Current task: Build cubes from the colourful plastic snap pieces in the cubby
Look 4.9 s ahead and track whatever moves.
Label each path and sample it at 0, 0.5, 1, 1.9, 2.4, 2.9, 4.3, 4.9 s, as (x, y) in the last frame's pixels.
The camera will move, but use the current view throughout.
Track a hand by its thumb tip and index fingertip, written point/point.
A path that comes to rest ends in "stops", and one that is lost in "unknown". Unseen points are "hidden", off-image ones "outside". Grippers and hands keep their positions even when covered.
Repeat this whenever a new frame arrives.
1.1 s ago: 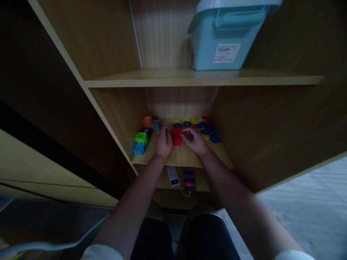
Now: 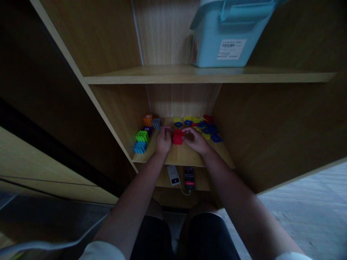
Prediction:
left hand: (167, 130)/(170, 129) (167, 130)/(170, 129) (167, 130)/(170, 129) (167, 130)/(170, 129) (167, 131)/(170, 130) (167, 131)/(170, 130) (176, 135)/(180, 133) (171, 132)/(175, 127)
right hand: (183, 138)/(182, 133) (182, 138)/(183, 132) (181, 138)/(183, 132) (195, 125)/(195, 124) unknown

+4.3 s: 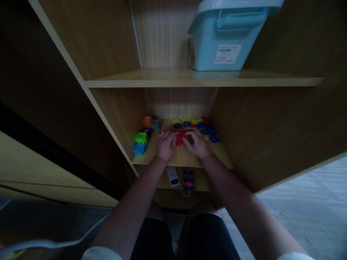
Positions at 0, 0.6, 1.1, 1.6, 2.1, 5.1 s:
left hand: (176, 137)/(179, 134) (170, 134)/(174, 129) (167, 132)/(169, 130) (167, 132)/(169, 131) (167, 132)/(169, 130) outside
right hand: (184, 139)/(184, 136) (183, 137)/(185, 135) (181, 138)/(184, 133) (181, 138)/(184, 133) (182, 137)/(184, 133) (194, 143)/(197, 140)

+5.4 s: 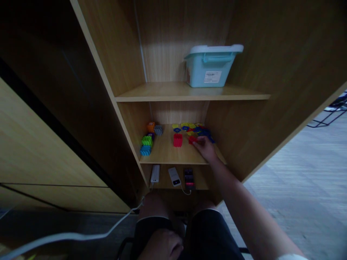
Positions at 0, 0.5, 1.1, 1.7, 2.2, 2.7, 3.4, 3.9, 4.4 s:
red snap piece: (192, 139) (192, 138) (180, 135) (180, 135) (179, 135) (179, 136) hidden hidden hidden
left hand: (179, 252)/(179, 254) (176, 252)/(177, 251) (189, 218)/(192, 221) (165, 137)/(169, 137) (168, 138)/(171, 138) stops
right hand: (194, 142)/(198, 139) (195, 140)/(201, 141) (183, 138)/(189, 137) (182, 139)/(186, 137) (182, 139)/(185, 136) (181, 139)/(185, 136) (184, 137)/(186, 136) (190, 142)/(187, 140) (189, 143)/(186, 141)

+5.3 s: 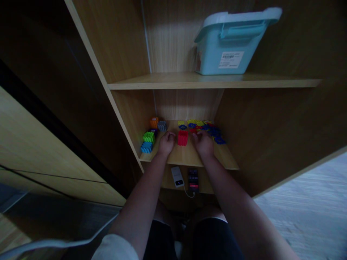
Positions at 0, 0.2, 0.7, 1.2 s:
red snap piece: (194, 131) (191, 129) (185, 131) (184, 132)
right hand: (194, 134)/(197, 135) (192, 133)/(196, 132) (187, 135)/(192, 132) (186, 136)/(191, 132)

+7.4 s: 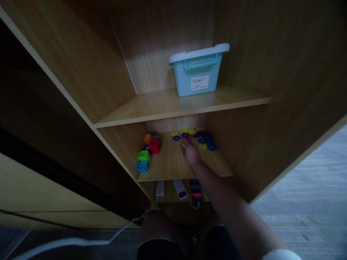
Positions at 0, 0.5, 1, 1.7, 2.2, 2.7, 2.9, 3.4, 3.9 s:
yellow snap piece: (184, 145) (180, 152) (180, 152) (179, 153) stops
yellow snap piece: hidden hidden (186, 147) (184, 151) (183, 152) (180, 153) stops
right hand: (184, 147)/(181, 141) (182, 147)/(186, 143) (188, 150)/(188, 144) (189, 152)/(184, 150) (186, 154)/(183, 151) (184, 154)/(183, 154) stops

